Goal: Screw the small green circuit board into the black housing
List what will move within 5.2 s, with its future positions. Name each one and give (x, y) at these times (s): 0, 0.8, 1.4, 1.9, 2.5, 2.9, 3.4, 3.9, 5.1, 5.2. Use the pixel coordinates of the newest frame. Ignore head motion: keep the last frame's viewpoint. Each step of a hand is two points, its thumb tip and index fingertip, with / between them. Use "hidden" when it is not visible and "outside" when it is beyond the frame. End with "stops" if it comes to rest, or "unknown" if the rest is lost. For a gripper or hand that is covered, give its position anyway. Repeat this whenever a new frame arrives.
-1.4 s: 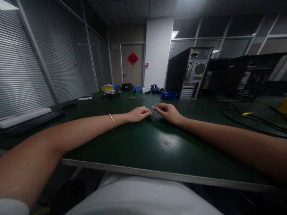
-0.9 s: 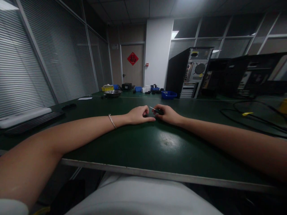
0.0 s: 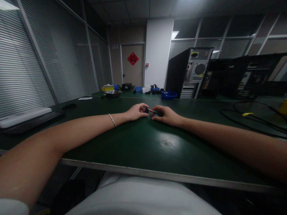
small green circuit board: (151, 118) (153, 111) (154, 110) (154, 110) (153, 110) (152, 109) (150, 108) hidden hidden hidden
left hand: (149, 116)/(149, 109) (153, 119)/(153, 110) (154, 118)/(153, 110) (153, 117)/(153, 108) (154, 112)/(152, 108) (154, 112)/(154, 108) (151, 108)/(152, 105) (150, 108)/(151, 105) (151, 111)/(153, 107) (151, 111)/(153, 107)
right hand: (153, 120)/(150, 113) (154, 114)/(153, 108) (154, 114)/(153, 108) (155, 113)/(154, 107) (154, 113)/(153, 108) (152, 116)/(152, 109) (153, 112)/(153, 109) (154, 109)/(155, 109) (155, 111)/(154, 112) (155, 110)/(154, 112)

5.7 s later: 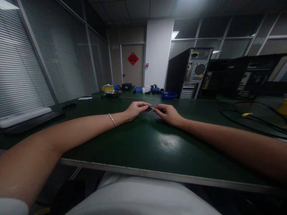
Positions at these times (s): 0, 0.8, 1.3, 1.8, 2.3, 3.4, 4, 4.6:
small black housing: (149, 108) (147, 107) (148, 108) (148, 108) (148, 110) (148, 110) (146, 115) hidden
left hand: (150, 107)/(152, 106) (147, 109)/(148, 104) (150, 111)/(151, 105) (148, 107)/(150, 105) (150, 110)/(149, 108) (150, 111)/(148, 109) (152, 111)/(149, 116) (152, 115)/(150, 118)

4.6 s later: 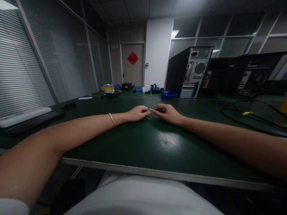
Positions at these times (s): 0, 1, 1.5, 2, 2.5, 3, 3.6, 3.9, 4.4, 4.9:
small black housing: hidden (143, 118) (148, 115) (150, 109) stops
small green circuit board: (148, 118) (148, 118) (152, 109) (153, 109) (152, 108) (152, 107) (151, 109) stops
left hand: (152, 114)/(150, 117) (147, 115)/(146, 115) (149, 119)/(148, 116) (150, 111)/(150, 107) (149, 110)/(151, 107) stops
right hand: (154, 112)/(153, 113) (151, 118)/(149, 114) (153, 112)/(153, 108) (153, 112)/(153, 109) (154, 111)/(152, 109) (155, 110)/(153, 108) (153, 112)/(151, 111) stops

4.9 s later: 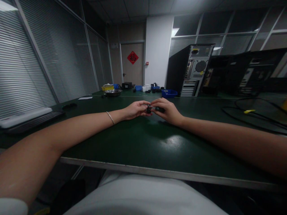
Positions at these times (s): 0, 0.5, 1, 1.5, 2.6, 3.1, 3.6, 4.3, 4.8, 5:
left hand: (149, 108)/(152, 105) (150, 110)/(152, 104) (150, 111)/(154, 105) (150, 112)/(154, 105) (148, 104)/(151, 104) (150, 108)/(152, 106) (148, 106)/(149, 103) (147, 108)/(146, 101) (150, 108)/(150, 105) (150, 108)/(151, 105)

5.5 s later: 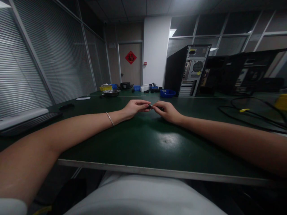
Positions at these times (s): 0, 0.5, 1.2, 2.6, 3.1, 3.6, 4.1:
small green circuit board: hidden hidden hidden (153, 116) (153, 109) stops
left hand: (149, 106)/(150, 103) (149, 108)/(150, 104) (152, 115)/(154, 116) (149, 115)/(149, 108) (149, 115)/(150, 107) (151, 116)/(151, 107) (152, 115)/(151, 106)
right hand: (154, 108)/(151, 110) (154, 109)/(152, 111) (154, 106)/(152, 108) (155, 119)/(150, 114) (153, 113)/(153, 107) stops

